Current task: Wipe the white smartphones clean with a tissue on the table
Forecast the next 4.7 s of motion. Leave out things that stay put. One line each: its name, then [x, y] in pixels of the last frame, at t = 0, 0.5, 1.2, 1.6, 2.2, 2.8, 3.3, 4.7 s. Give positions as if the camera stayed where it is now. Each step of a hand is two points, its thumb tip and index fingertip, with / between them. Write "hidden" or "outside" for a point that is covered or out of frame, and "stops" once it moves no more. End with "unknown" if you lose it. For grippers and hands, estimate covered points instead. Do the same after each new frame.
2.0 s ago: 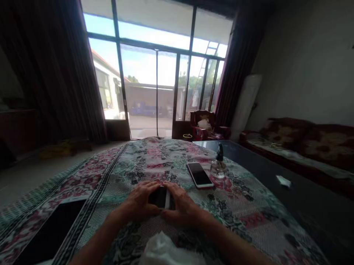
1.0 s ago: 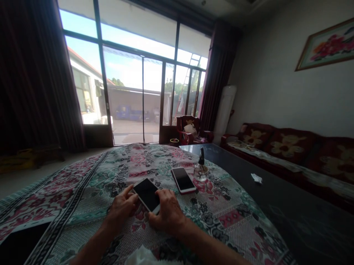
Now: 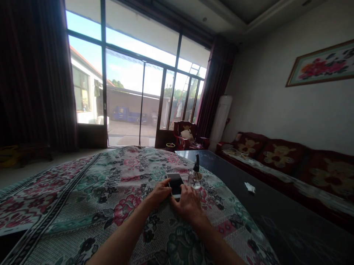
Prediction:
white smartphone: [9, 245] [9, 245] outside outside outside [106, 229] [123, 226] [134, 220]
white tissue: outside outside outside outside outside outside outside [132, 208]
left hand: [175, 191]/[177, 179] [166, 190]/[171, 180] outside outside outside [101, 254]/[101, 212] [120, 241]/[116, 212] [136, 244]/[124, 225]
right hand: [173, 196]/[181, 188] [172, 196]/[180, 182] outside/[28, 257] outside outside outside/[109, 261] outside [138, 208]/[133, 210]

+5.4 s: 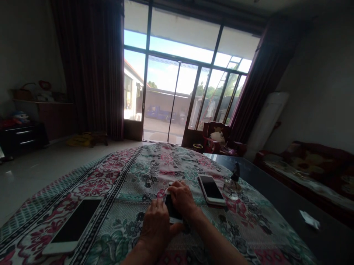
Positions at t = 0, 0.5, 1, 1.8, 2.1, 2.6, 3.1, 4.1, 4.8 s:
white tissue: [169, 189] [170, 184] [172, 201] [169, 194] [169, 190] [178, 182] [170, 184] [166, 187] [162, 183]
left hand: [181, 225]/[167, 209] [183, 223]/[167, 210] [181, 221]/[167, 210] [178, 220]/[167, 211] [177, 214]/[166, 208] [172, 216]/[167, 206] [166, 220]/[163, 209] [160, 220]/[163, 231] [162, 220]/[162, 230]
right hand: [172, 192]/[167, 194] [172, 185]/[168, 187] [175, 202]/[170, 204] [171, 195]/[168, 198] [171, 191]/[168, 193] [178, 181]/[175, 180] [174, 184]/[169, 183] [168, 189]/[164, 193] [164, 185]/[161, 190]

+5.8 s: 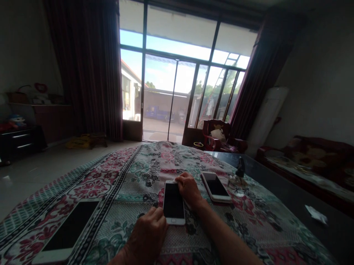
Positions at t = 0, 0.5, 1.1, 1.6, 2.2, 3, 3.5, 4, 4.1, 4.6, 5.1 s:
white tissue: [176, 181] [171, 206] [170, 203] [173, 181] [176, 206] [183, 191] [168, 191] [158, 195] [159, 187] [160, 193] [170, 179]
right hand: [179, 181]/[174, 182] [176, 203]/[170, 208] [174, 203]/[169, 208] [174, 183]/[172, 187] [177, 196]/[178, 199] [183, 178]/[182, 180] [172, 195]/[167, 191] [166, 200]/[160, 201] [166, 191]/[160, 192] [171, 204]/[161, 202] [177, 187]/[171, 184]

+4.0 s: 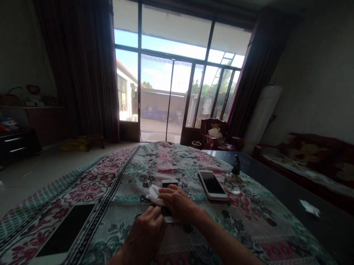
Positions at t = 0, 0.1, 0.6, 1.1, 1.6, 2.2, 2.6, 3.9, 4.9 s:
white tissue: [155, 195] [156, 188] [157, 194] [167, 179] [176, 203] [175, 194] [175, 193] [186, 190] [187, 201]
right hand: [163, 200]/[157, 202] [164, 192]/[157, 192] [168, 204]/[158, 202] [174, 187]/[168, 184] [185, 195]/[170, 194] [169, 200]/[162, 197] [173, 196]/[166, 194] [169, 196]/[162, 196] [169, 214]/[160, 215]

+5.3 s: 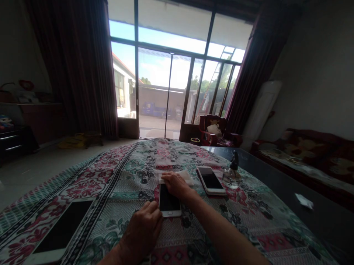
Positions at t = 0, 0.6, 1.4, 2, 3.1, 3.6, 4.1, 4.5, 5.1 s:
white tissue: [181, 178] [186, 190] [196, 206] [182, 181] [178, 180] [184, 196] [186, 197] [179, 203] [173, 209]
left hand: [160, 214]/[162, 223] [159, 213]/[159, 224] [159, 213]/[159, 224] [160, 213]/[160, 223] [158, 212]/[159, 220] [157, 212]/[156, 217] [153, 211]/[160, 200] [149, 204]/[156, 195] [147, 206]/[158, 197]
right hand: [165, 181]/[159, 182] [170, 196]/[161, 197] [179, 216]/[168, 212] [169, 181]/[161, 178] [163, 187]/[155, 184] [166, 212]/[154, 210] [177, 204]/[165, 204] [168, 209]/[158, 208] [177, 212]/[168, 219]

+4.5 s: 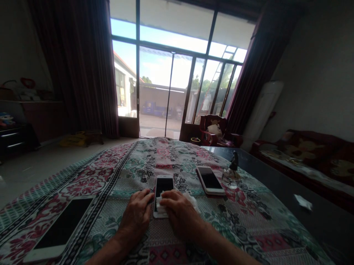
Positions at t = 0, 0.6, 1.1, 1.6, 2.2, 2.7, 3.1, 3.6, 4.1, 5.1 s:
white tissue: [178, 202] [172, 208] [173, 208] [176, 195] [170, 187] [178, 202] [182, 214] [164, 180] [180, 197] [170, 179]
right hand: [167, 208]/[157, 206] [176, 211]/[167, 217] [175, 210]/[170, 217] [164, 203]/[156, 205] [168, 187]/[162, 187] [166, 209]/[156, 206] [173, 222]/[159, 215] [166, 182]/[158, 183] [169, 202]/[157, 196] [174, 181]/[165, 178]

